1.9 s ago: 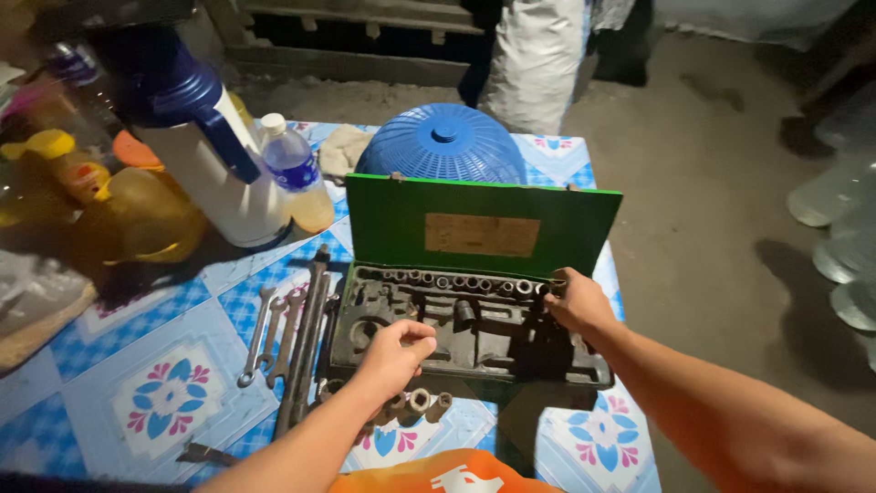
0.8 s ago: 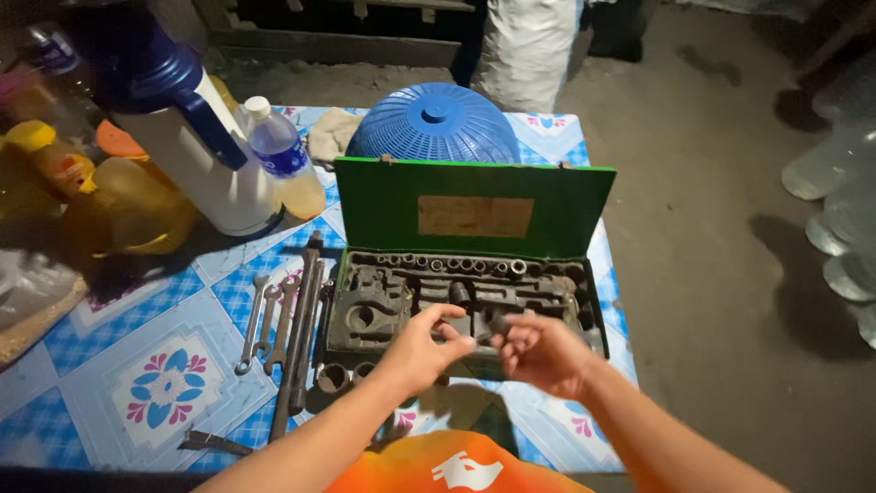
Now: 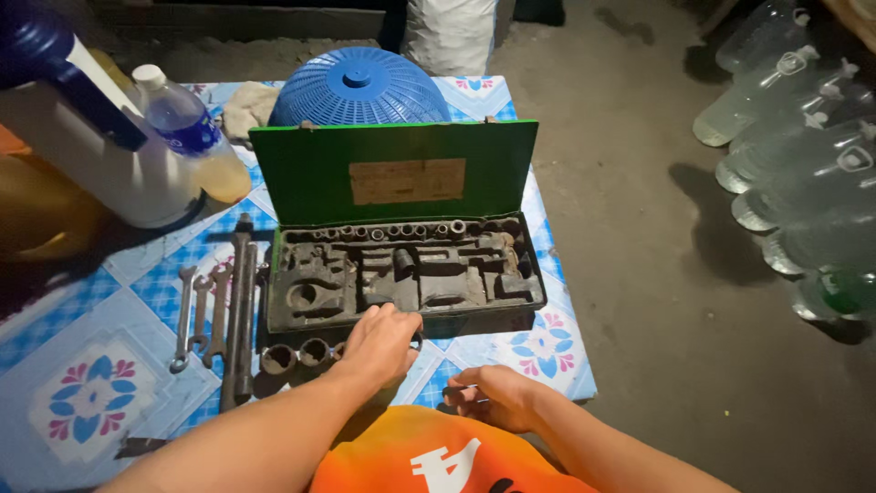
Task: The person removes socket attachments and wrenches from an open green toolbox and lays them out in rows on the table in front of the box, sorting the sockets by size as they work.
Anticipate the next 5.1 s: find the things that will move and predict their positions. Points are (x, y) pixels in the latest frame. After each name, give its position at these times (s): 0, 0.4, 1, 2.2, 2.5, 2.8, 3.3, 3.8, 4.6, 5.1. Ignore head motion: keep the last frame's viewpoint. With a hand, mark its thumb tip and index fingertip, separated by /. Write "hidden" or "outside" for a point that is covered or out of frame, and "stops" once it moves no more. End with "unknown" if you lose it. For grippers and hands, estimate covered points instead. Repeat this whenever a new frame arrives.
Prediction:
large dark socket: (456, 396) (461, 398) (415, 348) (406, 340) (409, 342) (413, 344) stops
small steel socket: hidden hidden hidden (305, 222) (314, 253) (386, 319) (431, 348) (444, 341) stops
left hand: (412, 356)/(411, 337) (412, 363)/(413, 341) (345, 294)/(330, 304) (309, 226)/(301, 225) (314, 250)/(312, 255) (376, 321)/(379, 327) (387, 337)/(393, 340) (358, 345)/(366, 342) (368, 321)/(371, 332) (347, 327)/(353, 325)
right hand: (457, 381)/(453, 391) (461, 382)/(454, 391) (420, 337)/(418, 355) (409, 318)/(406, 338) (409, 299)/(402, 312) (391, 310)/(386, 324) (428, 358)/(429, 356) (440, 351)/(445, 337) (462, 289)/(462, 280) (460, 237)/(468, 212)

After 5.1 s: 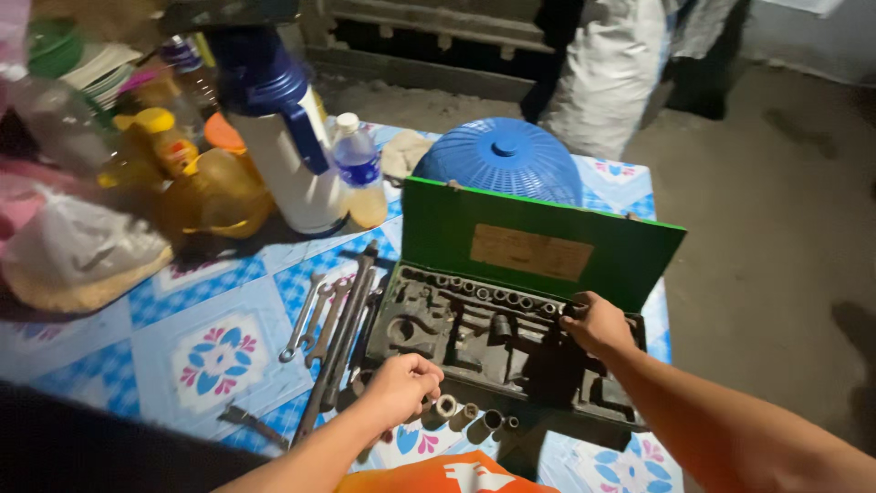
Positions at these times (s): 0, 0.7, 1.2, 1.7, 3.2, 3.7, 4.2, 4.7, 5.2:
thick bright-rimmed socket: (569, 310) (578, 284) (564, 383) (545, 436) (544, 436) (544, 436) hidden hidden hidden
medium steel socket: (549, 308) (549, 308) (549, 308) (549, 308) (552, 308) (507, 331) (483, 384) (452, 411) (399, 412)
left hand: (434, 380)/(439, 380) (443, 376)/(447, 378) (457, 393)/(463, 392) (448, 397)/(454, 396) (423, 390)/(428, 385) (460, 369)/(457, 352) (467, 391)/(470, 379) (450, 406)/(457, 426) (358, 397)/(363, 401)
right hand: (562, 320)/(576, 296) (594, 279)/(585, 295) (582, 383)/(574, 394) (538, 445)/(558, 435) (552, 313)/(558, 308) (530, 333)/(530, 345) (500, 387)/(499, 400) (466, 394)/(469, 409) (482, 426)/(478, 431)

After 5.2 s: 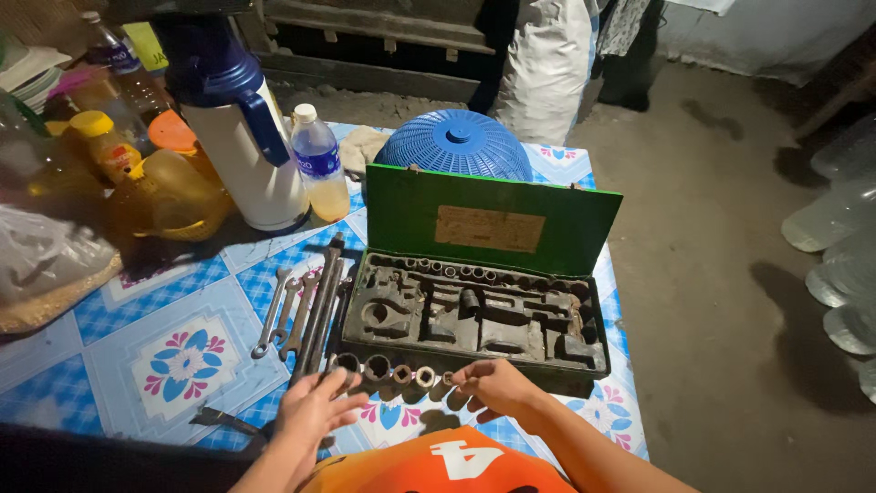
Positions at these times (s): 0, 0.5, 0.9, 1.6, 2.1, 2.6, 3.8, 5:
medium steel socket: (377, 383) (336, 393) hidden hidden hidden hidden hidden hidden
left hand: (337, 372)/(342, 377) (343, 406)/(332, 396) (353, 381)/(319, 358) (364, 372)/(354, 333) (379, 377)/(381, 343) (397, 380)/(398, 362) (431, 370)/(438, 354) (446, 382)/(452, 364)
right hand: (458, 382)/(455, 388) (468, 384)/(460, 391) (474, 379)/(466, 384) (477, 374)/(469, 380) (474, 379)/(470, 378) (428, 392)/(433, 368) (471, 375)/(475, 354) (473, 381)/(477, 359)

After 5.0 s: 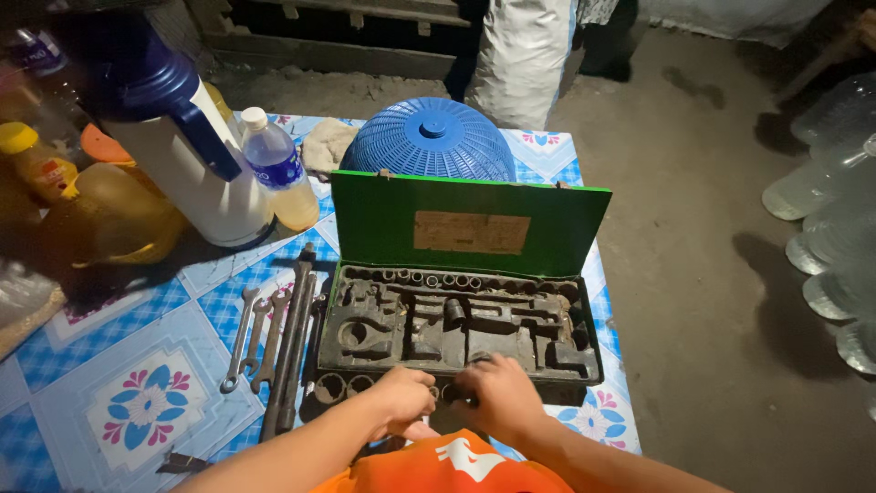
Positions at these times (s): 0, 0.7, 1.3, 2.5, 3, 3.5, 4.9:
thick bright-rimmed socket: hidden (497, 405) (482, 394) hidden hidden (480, 394) (480, 394)
medium steel socket: (475, 282) (475, 282) (475, 282) (493, 274) (442, 407) (362, 435) (342, 410)
left hand: (431, 407)/(437, 382) (387, 378)/(390, 373) (388, 377)/(392, 375) (290, 410)/(301, 422) (318, 419)/(324, 425) (310, 443)/(309, 424) (289, 418)/(300, 424)
right hand: (460, 407)/(464, 382) (480, 420)/(492, 401) (488, 408)/(491, 402) (499, 270)/(506, 276) (432, 424)/(443, 417) (364, 444)/(378, 433) (374, 402)/(374, 413)

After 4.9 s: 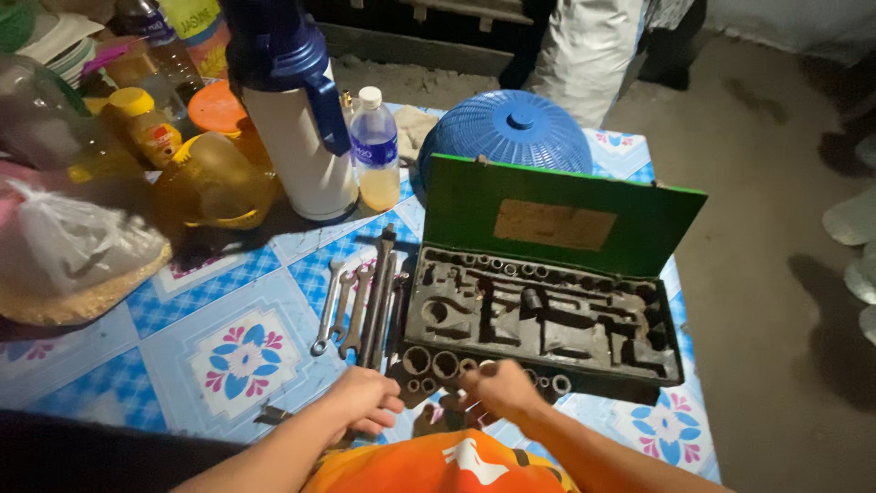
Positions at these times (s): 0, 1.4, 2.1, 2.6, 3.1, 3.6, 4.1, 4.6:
medium steel socket: (542, 271) (557, 291) (428, 354) (466, 401) (460, 396) (453, 392) stops
narrow steel socket: (528, 270) (528, 270) (528, 270) (528, 270) (528, 270) (528, 270) (533, 269) (541, 284)
left hand: (393, 387)/(398, 394) (496, 332)/(494, 319) (456, 360)/(433, 352) (474, 418)/(466, 402) (482, 408)/(475, 393) (491, 440)/(480, 452) (479, 351)/(480, 355) (501, 327)/(498, 316)
right hand: (469, 381)/(467, 391) (581, 292)/(584, 317) (544, 421)/(536, 433) (556, 414)/(542, 420) (553, 401)/(541, 406) (551, 286)/(543, 277) (537, 279)/(540, 265) (558, 278)/(558, 288)

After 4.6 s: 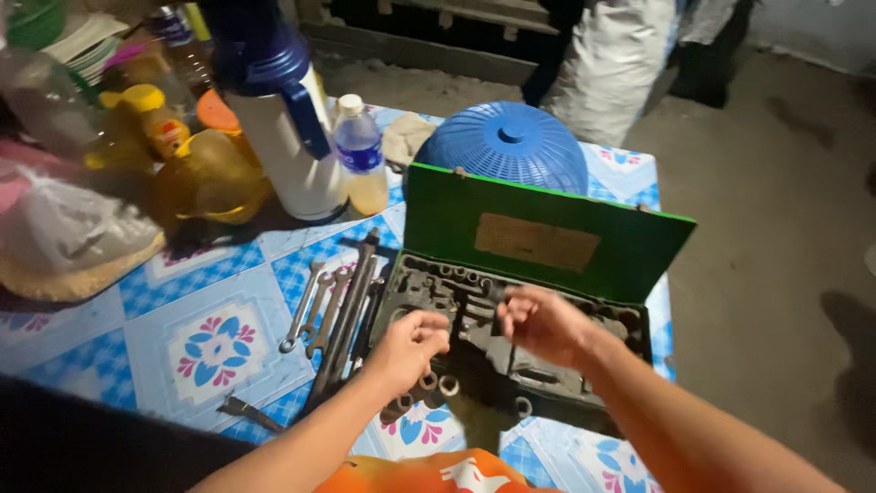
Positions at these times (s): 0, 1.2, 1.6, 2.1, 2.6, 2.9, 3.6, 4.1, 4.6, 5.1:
narrow steel socket: (502, 297) (422, 401) stops
dark steel socket: hidden hidden hidden hidden (479, 267) (486, 263) (480, 391) (478, 420) (447, 413) (437, 412)
left hand: (445, 338)/(447, 326) (421, 419)/(413, 401) (432, 392)/(427, 390) (408, 352)/(405, 341) (402, 345)/(397, 338) (406, 335)/(410, 328) (466, 386)/(466, 375) (446, 391)/(442, 407) (386, 385)/(391, 390) (376, 383)/(383, 393)
right hand: (514, 293)/(512, 303) (491, 431)/(479, 433) (494, 333)/(494, 338) (475, 287)/(475, 267) (475, 272)/(488, 267) (501, 261)/(498, 279) (495, 394)/(484, 410) (490, 425)/(486, 441) (440, 426)/(448, 417) (431, 421)/(433, 412)

